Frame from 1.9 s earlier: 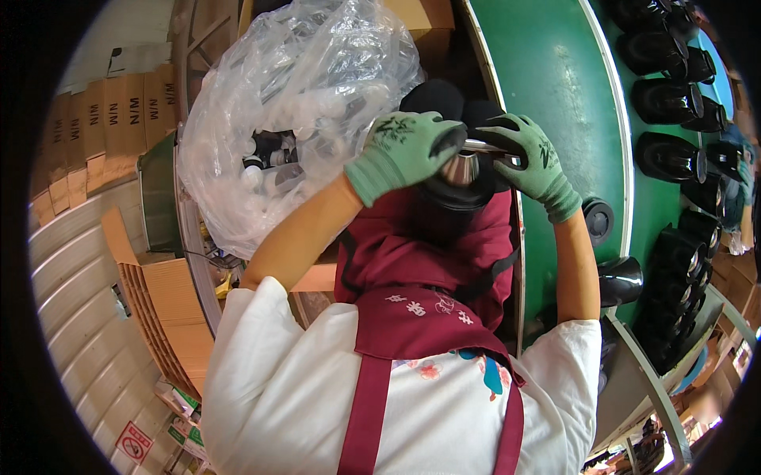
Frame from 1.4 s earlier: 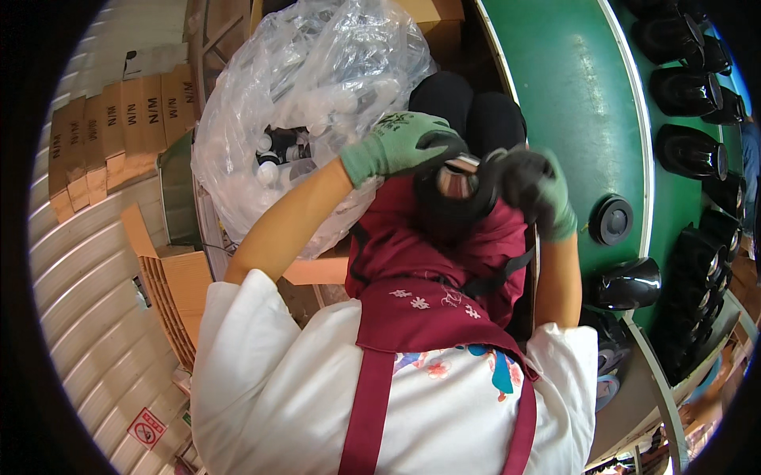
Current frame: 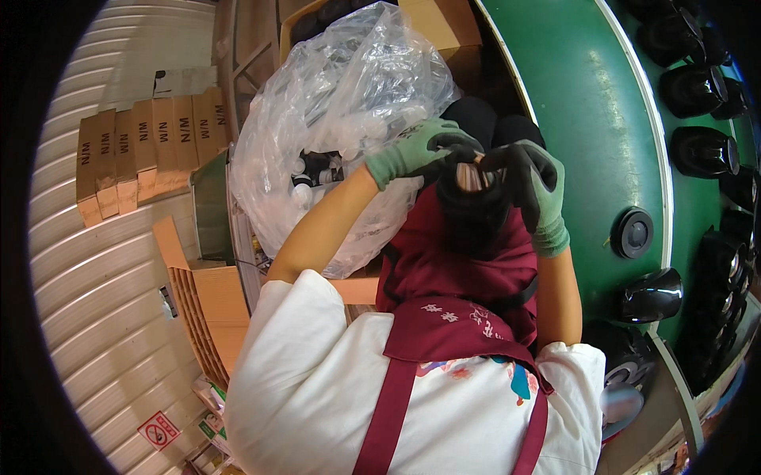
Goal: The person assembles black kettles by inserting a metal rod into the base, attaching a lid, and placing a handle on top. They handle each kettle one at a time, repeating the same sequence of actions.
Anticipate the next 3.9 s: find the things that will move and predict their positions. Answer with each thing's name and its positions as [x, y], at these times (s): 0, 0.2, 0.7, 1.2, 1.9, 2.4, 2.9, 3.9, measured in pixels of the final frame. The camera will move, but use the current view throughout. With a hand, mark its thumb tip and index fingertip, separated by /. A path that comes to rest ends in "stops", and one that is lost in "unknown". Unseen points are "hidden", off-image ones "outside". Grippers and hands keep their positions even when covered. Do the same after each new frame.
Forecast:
glossy black kettle: [473, 211] [482, 213] [490, 207] [483, 216] [474, 226] [475, 214] [488, 207] [549, 216]
metal T-handle wrench: [473, 166] [486, 175] [489, 181] [476, 171] [470, 172] [471, 173] [580, 126] [602, 148]
left hand: [461, 159]/[472, 145] [478, 169]/[483, 158] [521, 156]/[533, 150] [464, 127]/[439, 92] [464, 182]/[459, 170] [456, 170]/[472, 152] [468, 192]/[463, 133] [411, 166]/[415, 152]
right hand: [513, 149]/[496, 160] [561, 137]/[528, 165] [421, 235]/[422, 221] [478, 138]/[471, 121] [450, 135]/[440, 123] [483, 164]/[502, 169] [595, 153]/[592, 147] [572, 280]/[616, 241]

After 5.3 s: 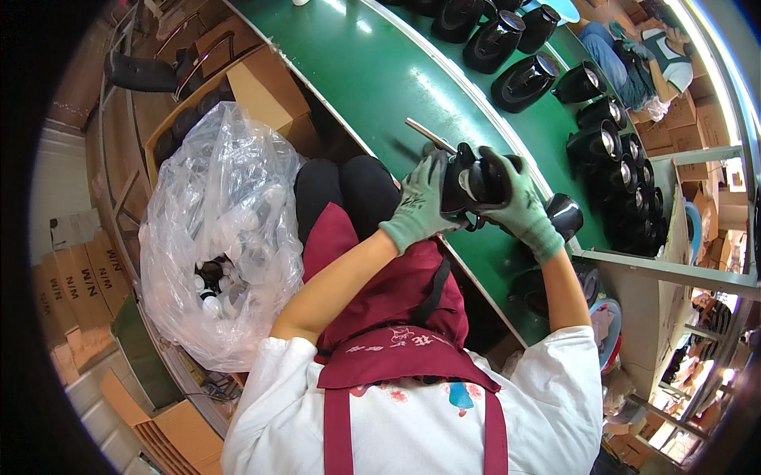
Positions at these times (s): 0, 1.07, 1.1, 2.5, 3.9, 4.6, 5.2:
glossy black kettle: [476, 185] [466, 187] [471, 187] [467, 191] [464, 188] [453, 197] [458, 225]
left hand: [461, 219]/[441, 152] [470, 217]/[457, 154] [472, 218]/[459, 155] [475, 202]/[485, 158] [473, 189]/[510, 150] [450, 194]/[478, 186] [438, 245]/[471, 211]
right hand: [474, 210]/[487, 149] [480, 183]/[500, 147] [479, 183]/[503, 154] [447, 224]/[453, 221] [428, 215]/[441, 214] [430, 225]/[445, 211] [455, 238]/[454, 214]

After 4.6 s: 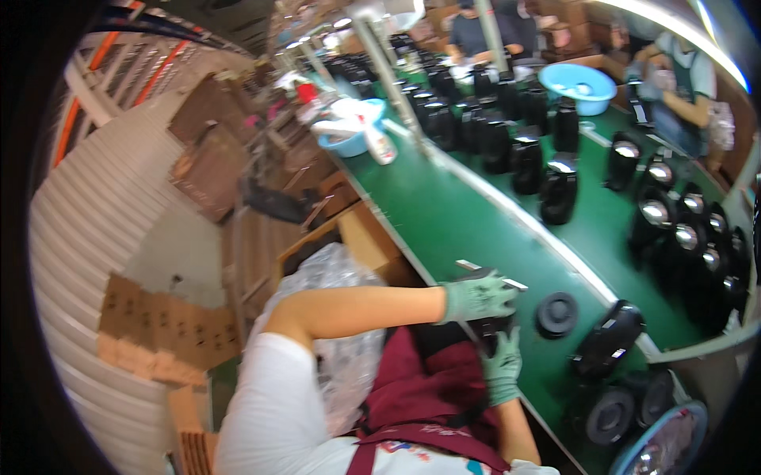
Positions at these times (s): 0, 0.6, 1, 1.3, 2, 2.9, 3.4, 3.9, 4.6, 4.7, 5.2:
glossy black kettle: [491, 321] [486, 343] [460, 376] [584, 227] [585, 207] stops
glossy black kettle: [650, 226] [650, 226] [650, 226] [650, 226] [650, 226] [650, 226] [650, 226] [645, 221] [492, 360] [467, 366] [421, 369]
left hand: [484, 318]/[509, 308] [461, 360]/[492, 330] [429, 388]/[479, 353] [462, 371]/[474, 309] [361, 321]/[357, 309] [325, 387]/[320, 382] [339, 384]/[332, 371] [381, 383]/[384, 370] [454, 359]/[473, 343] [434, 365]/[453, 350] [400, 365]/[419, 354]
right hand: [478, 347]/[494, 334] [495, 358]/[495, 336] [498, 380]/[489, 355] [601, 249]/[602, 237] [635, 217]/[652, 200] [328, 382]/[323, 367] [550, 256]/[575, 230] [638, 229]/[653, 209] [517, 410]/[540, 362] [491, 413]/[508, 374] [506, 335]/[507, 322]

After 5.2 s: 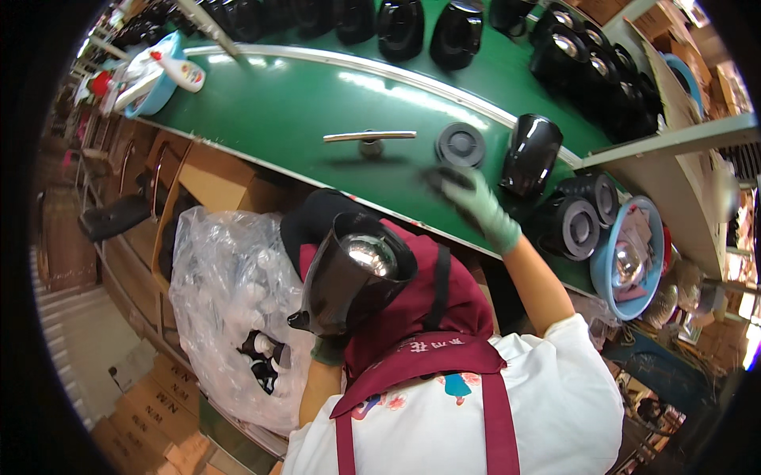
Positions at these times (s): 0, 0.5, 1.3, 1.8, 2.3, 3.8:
glossy black kettle: [353, 275] [352, 285] [344, 286] [362, 274] [363, 277] [357, 258]
round black base cap: [460, 146] [415, 199] [406, 246] [415, 243] [430, 235] [390, 217]
left hand: [331, 286]/[339, 261] [314, 294]/[325, 267] [339, 307]/[316, 276] [337, 288]/[327, 266] [331, 290]/[316, 259] [321, 284]/[292, 241]
right hand: [434, 190]/[422, 176] [435, 199]/[412, 167] [401, 272]/[382, 223] [419, 263]/[400, 193] [415, 226]/[388, 193] [398, 199]/[365, 197]

